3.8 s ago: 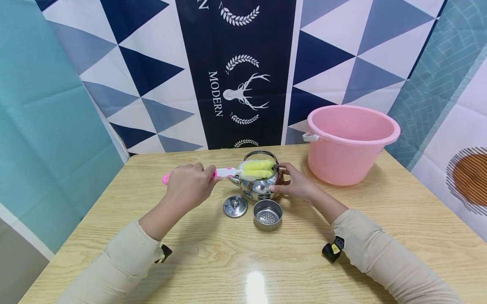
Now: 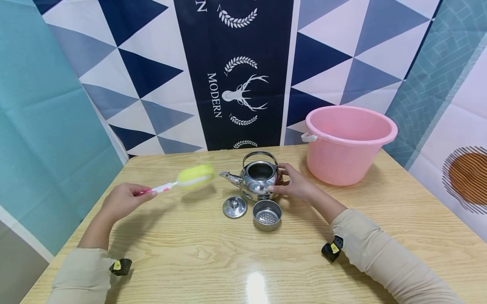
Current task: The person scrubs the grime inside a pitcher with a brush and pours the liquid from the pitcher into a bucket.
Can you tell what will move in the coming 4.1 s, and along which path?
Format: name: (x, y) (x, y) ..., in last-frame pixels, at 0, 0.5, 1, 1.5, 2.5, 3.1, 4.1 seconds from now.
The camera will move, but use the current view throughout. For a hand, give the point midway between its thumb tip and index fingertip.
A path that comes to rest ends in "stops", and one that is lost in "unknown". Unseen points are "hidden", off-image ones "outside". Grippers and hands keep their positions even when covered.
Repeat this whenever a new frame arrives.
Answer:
yellow sponge brush with pink handle: (162, 188) (160, 193) (161, 196) (161, 201) stops
left hand: (162, 194) (160, 199) (162, 202) (161, 211) (222, 194) (236, 179) (249, 174)
right hand: (281, 177) (281, 177) (281, 176) (281, 176) (282, 177) (286, 167) (287, 168)

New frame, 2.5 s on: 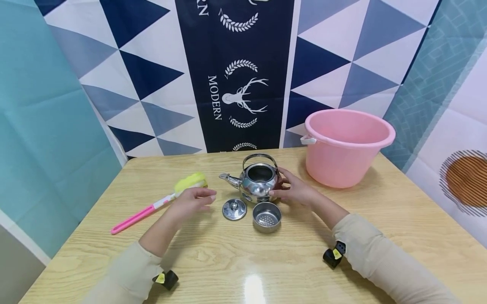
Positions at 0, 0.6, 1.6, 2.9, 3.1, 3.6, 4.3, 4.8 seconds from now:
stainless steel teapot: (259, 182) (259, 182) (260, 182) (267, 179) (268, 176) (274, 164) (287, 144) (302, 132)
left hand: (222, 195) (236, 181) (249, 176) (253, 169) (253, 166) (258, 155) (269, 132) (276, 116)
right hand: (282, 179) (286, 169) (286, 170) (293, 165) (294, 161) (301, 148) (314, 125) (328, 110)

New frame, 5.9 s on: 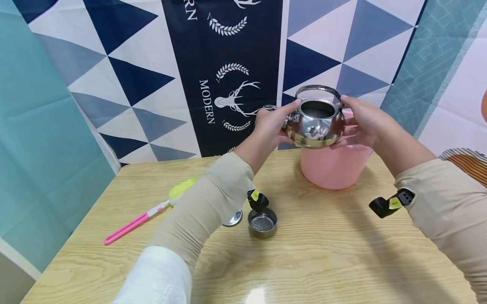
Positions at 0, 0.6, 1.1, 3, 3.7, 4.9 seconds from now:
stainless steel teapot: (316, 122) (324, 117) (330, 114) (330, 105) (331, 102) (334, 96)
left hand: (293, 104) (306, 100) (311, 97) (316, 100) (317, 100) (322, 95)
right hand: (343, 97) (353, 95) (359, 90) unknown

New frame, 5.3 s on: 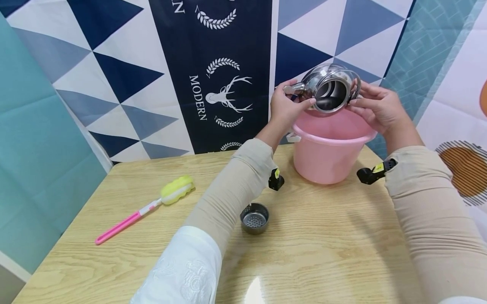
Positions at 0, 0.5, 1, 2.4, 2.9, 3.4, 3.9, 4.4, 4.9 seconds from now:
stainless steel teapot: (327, 89) (328, 89) (329, 87) (332, 83) (332, 81) stops
right hand: (359, 91) (360, 91) (361, 90) (364, 85) (363, 84) stops

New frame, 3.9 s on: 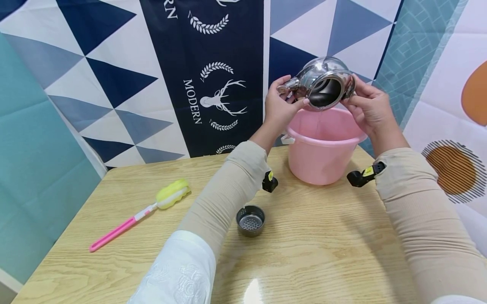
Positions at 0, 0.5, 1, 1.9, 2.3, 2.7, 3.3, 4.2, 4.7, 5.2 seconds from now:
right hand: (355, 85) (355, 84) (355, 83) (354, 86) (354, 87) (354, 87) (354, 89) (352, 93) stops

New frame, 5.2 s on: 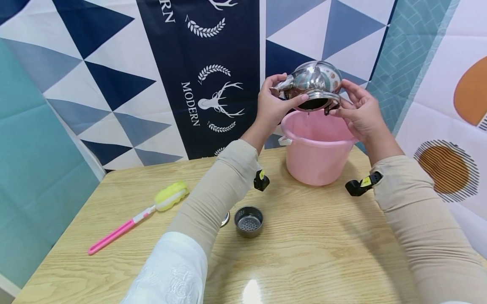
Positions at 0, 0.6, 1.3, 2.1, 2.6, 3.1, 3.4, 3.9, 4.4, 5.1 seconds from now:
left hand: (304, 85) (303, 86) (303, 87) (299, 87) (300, 89) (299, 92) (300, 92) (300, 95) stops
right hand: (345, 95) (345, 95) (345, 95) (347, 95) (348, 94) (349, 92) (350, 94) (350, 97) (352, 96) (356, 94)

